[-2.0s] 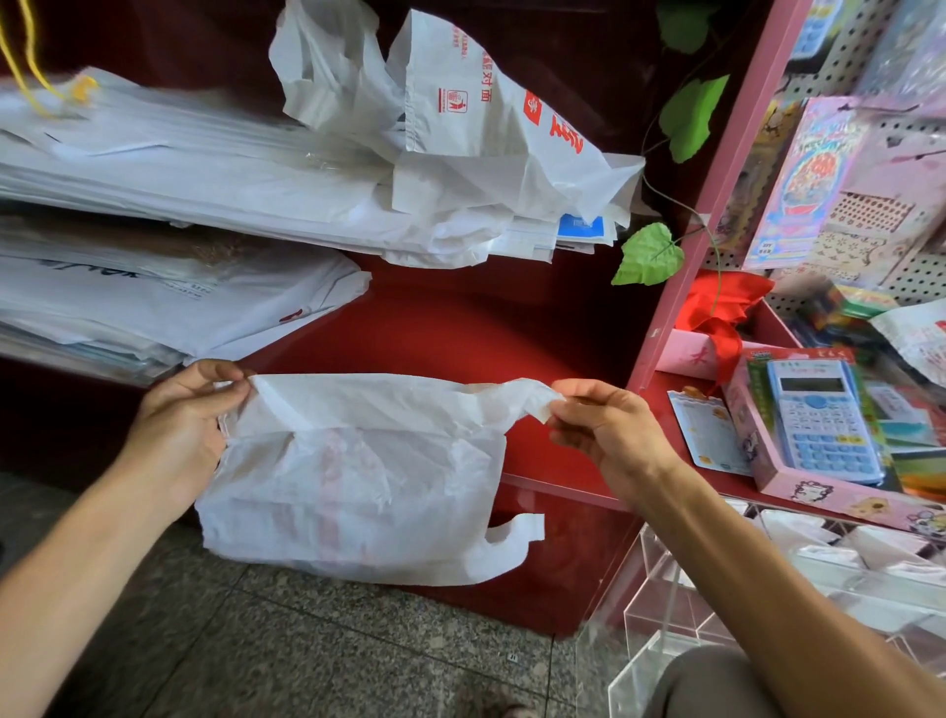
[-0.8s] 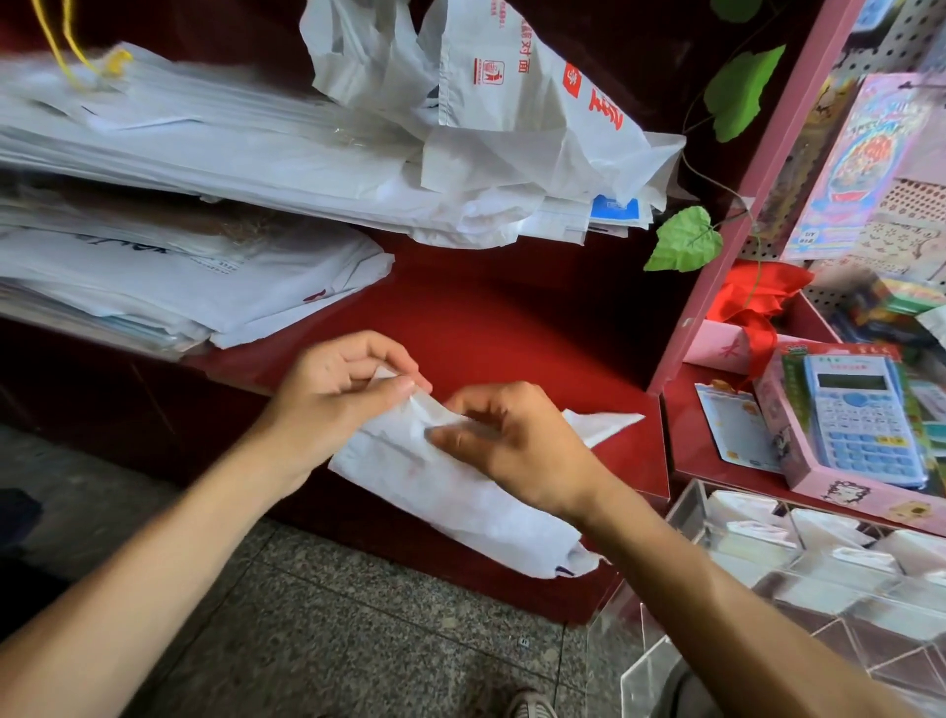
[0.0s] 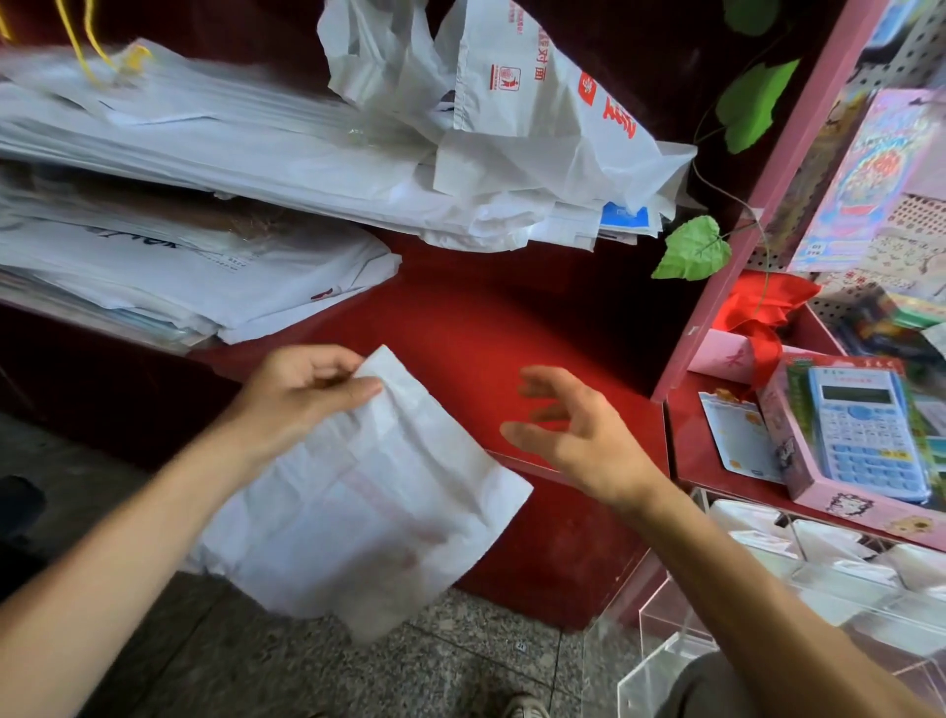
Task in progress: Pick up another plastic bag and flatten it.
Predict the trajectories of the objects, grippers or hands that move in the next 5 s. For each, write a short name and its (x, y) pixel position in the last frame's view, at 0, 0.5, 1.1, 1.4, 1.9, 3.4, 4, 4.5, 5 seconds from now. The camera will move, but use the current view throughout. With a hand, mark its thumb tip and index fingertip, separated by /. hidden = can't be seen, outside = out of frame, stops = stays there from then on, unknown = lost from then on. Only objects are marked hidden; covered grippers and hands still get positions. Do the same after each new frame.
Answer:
white plastic bag with red print: (362, 503) (478, 484) (541, 478) (528, 494) (461, 395) (489, 430) (498, 380) (496, 374) (518, 386)
left hand: (389, 389)/(384, 385) (420, 481)/(403, 463) (319, 452)/(334, 436) (420, 482)/(444, 411) (363, 339)/(365, 355) (432, 395)/(440, 393) (464, 422)/(465, 392) (430, 417)/(440, 412) (423, 420)/(437, 408)
right hand: (499, 430)/(517, 377) (545, 363)/(546, 380) (639, 353)/(633, 365) (510, 397)/(518, 408) (619, 343)/(595, 375) (560, 418)/(554, 381) (523, 473)/(507, 430) (560, 435)/(555, 434) (597, 434)/(601, 441)

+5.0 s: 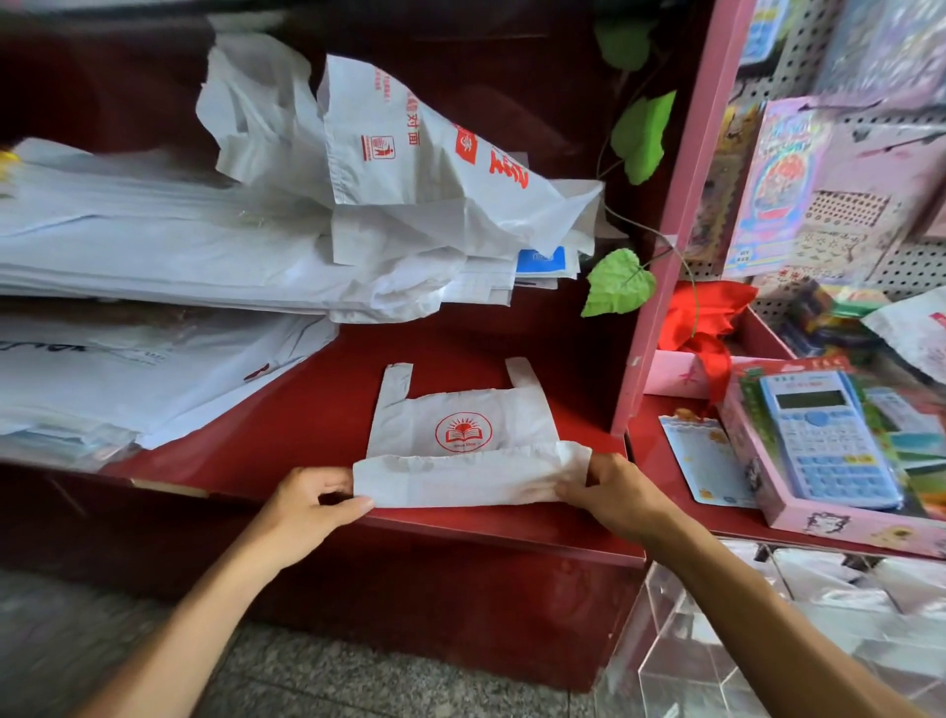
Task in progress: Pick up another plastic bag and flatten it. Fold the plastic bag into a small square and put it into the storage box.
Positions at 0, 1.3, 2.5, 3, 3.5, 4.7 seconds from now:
white plastic bag with red print: (466, 449) (459, 455) (447, 443) (454, 447) (454, 460) (455, 474)
left hand: (368, 505)/(379, 490) (353, 478)/(345, 478) (454, 479)/(459, 425) (442, 470)/(439, 430) (410, 510)/(384, 445) (374, 514)/(381, 456)
right hand: (557, 488)/(562, 494) (546, 478)/(564, 499) (466, 479)/(462, 465) (467, 485)/(479, 438) (490, 525)/(519, 448) (525, 500)/(526, 448)

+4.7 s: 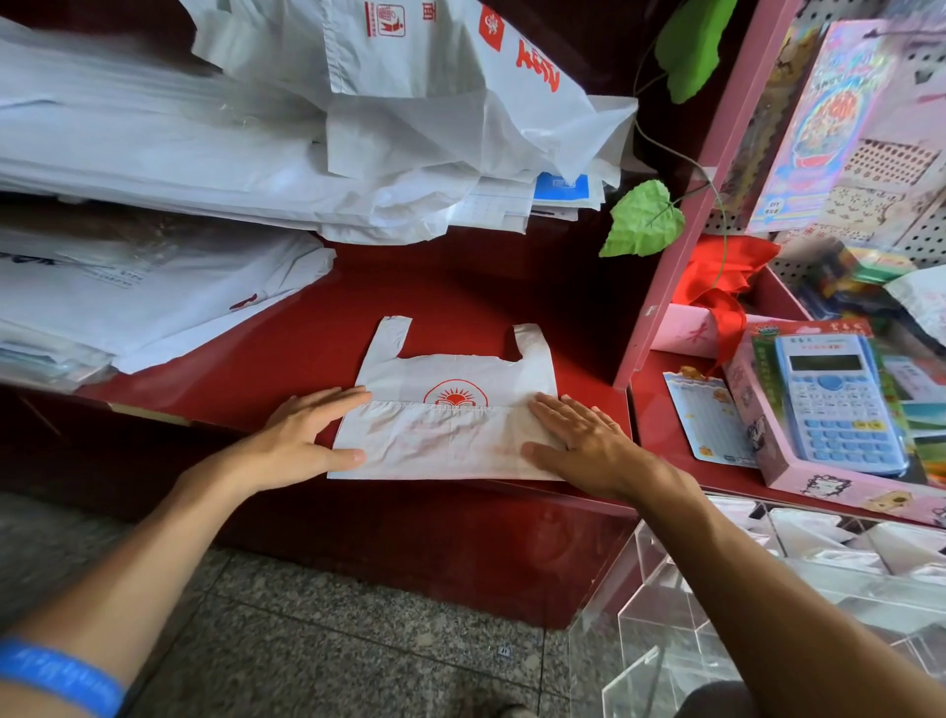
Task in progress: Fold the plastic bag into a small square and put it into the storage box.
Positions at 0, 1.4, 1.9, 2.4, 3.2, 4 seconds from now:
white plastic bag with red print: (451, 417) (459, 408) (469, 390) (466, 401) (466, 434) (467, 410)
left hand: (365, 452)/(374, 395) (388, 413)/(378, 376) (409, 408)/(384, 371) (414, 439)/(411, 382) (334, 459)/(390, 428) (359, 422)/(354, 429)
right hand: (522, 447)/(526, 395) (513, 423)/(538, 368) (459, 418)/(478, 378) (536, 420)/(554, 379) (556, 486)/(545, 436) (573, 428)/(576, 403)

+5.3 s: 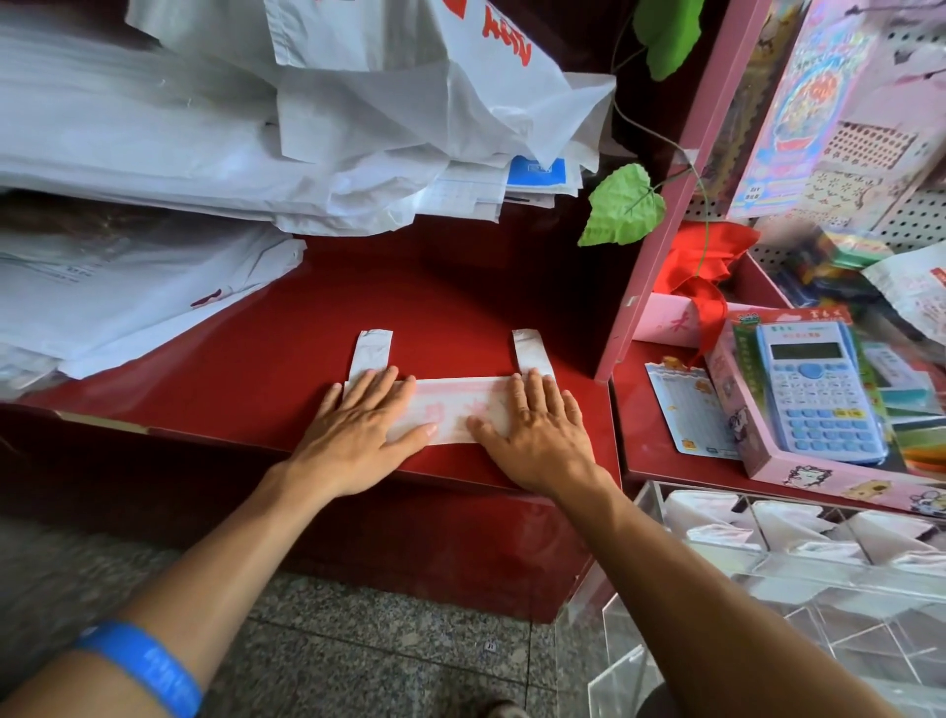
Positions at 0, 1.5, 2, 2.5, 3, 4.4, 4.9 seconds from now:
white plastic bag with red print: (448, 410) (449, 404) (444, 415) (436, 413) (416, 424) (450, 403) (451, 395)
left hand: (435, 429)/(413, 370) (336, 423)/(326, 408) (342, 444)/(352, 424) (330, 381)/(336, 381) (317, 399)/(311, 384) (412, 477)/(440, 441) (428, 447)/(430, 462)
right hand: (475, 414)/(518, 371) (559, 419)/(562, 425) (553, 441)/(540, 415) (538, 394)/(538, 379) (546, 389)/(565, 353) (443, 486)/(448, 433) (491, 440)/(488, 448)

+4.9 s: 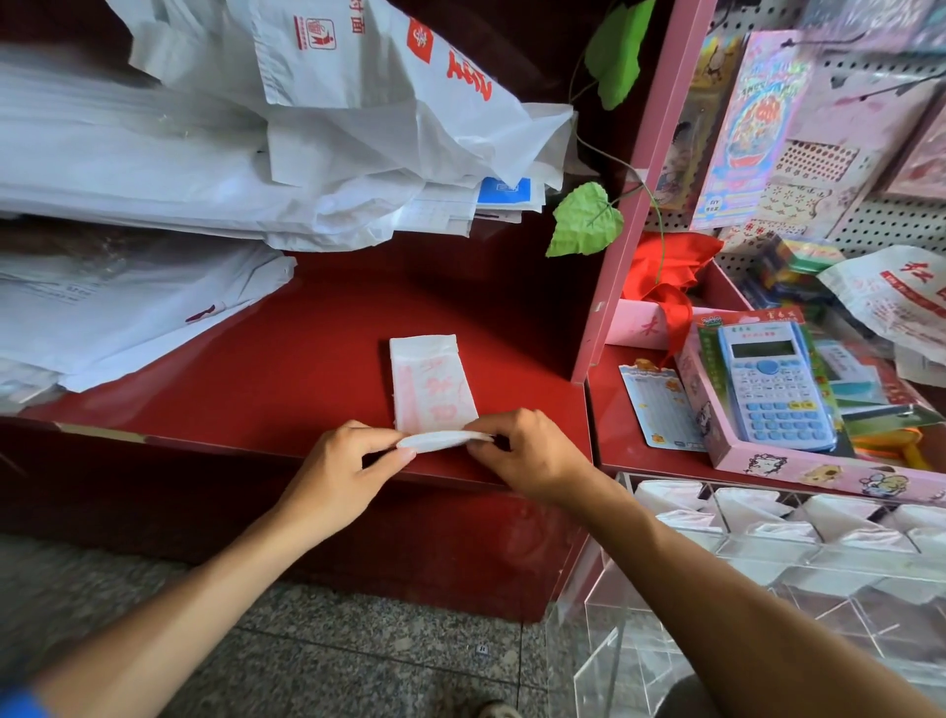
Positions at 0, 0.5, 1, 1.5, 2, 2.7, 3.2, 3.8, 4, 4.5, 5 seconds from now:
white plastic bag with red print: (433, 397) (440, 404) (433, 404) (432, 406) (439, 420) (437, 432) (438, 428) (449, 454) (474, 453) (669, 517) (651, 574)
left hand: (412, 446)/(414, 460) (415, 443)/(406, 445) (415, 443)/(408, 428) (401, 452)/(414, 439) (404, 437)/(400, 401) (406, 478)/(416, 439) (406, 440)/(395, 411) (445, 489)/(437, 451) (482, 457)/(457, 470) (640, 561)/(651, 514) (637, 570)/(666, 513)
right hand: (471, 439)/(469, 447) (475, 419)/(498, 448) (479, 431)/(455, 406) (452, 476)/(452, 434) (475, 434)/(478, 418) (453, 484)/(453, 425) (470, 436)/(477, 424) (451, 478)/(451, 442) (490, 450)/(494, 455) (718, 528)/(720, 525) (697, 564)/(668, 562)

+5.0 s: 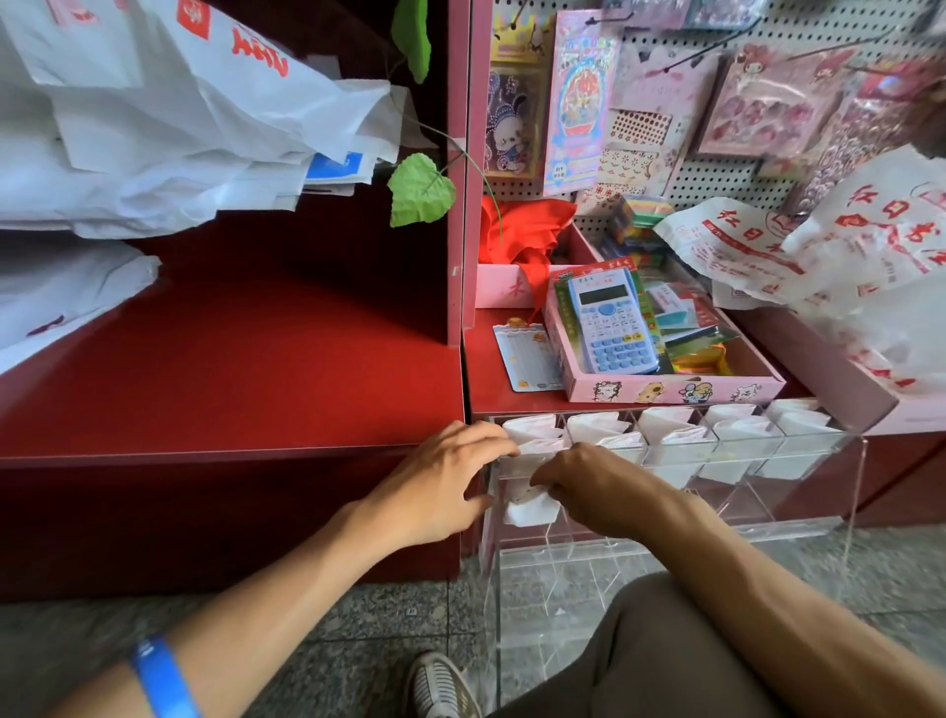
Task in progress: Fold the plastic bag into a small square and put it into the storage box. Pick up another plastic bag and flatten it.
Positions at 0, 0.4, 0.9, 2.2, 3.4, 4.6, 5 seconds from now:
white plastic bag with red print: (532, 503) (532, 532) (532, 532) (532, 532) (532, 532) (532, 532) hidden
white plastic bag with red print: (732, 252) (732, 252) (732, 252) (721, 229) (280, 513) (91, 492) (171, 516)
left hand: (500, 495)/(520, 443) (500, 484)/(521, 440) (486, 428)/(483, 395) (456, 407)/(441, 364) (218, 439)/(202, 453) outside (165, 458)/(112, 486)
right hand: (551, 481)/(530, 485) (542, 496)/(547, 473) (589, 377)/(597, 399) (695, 300)/(696, 273) (248, 381)/(256, 316) (301, 450)/(309, 434) (162, 423)/(184, 439)

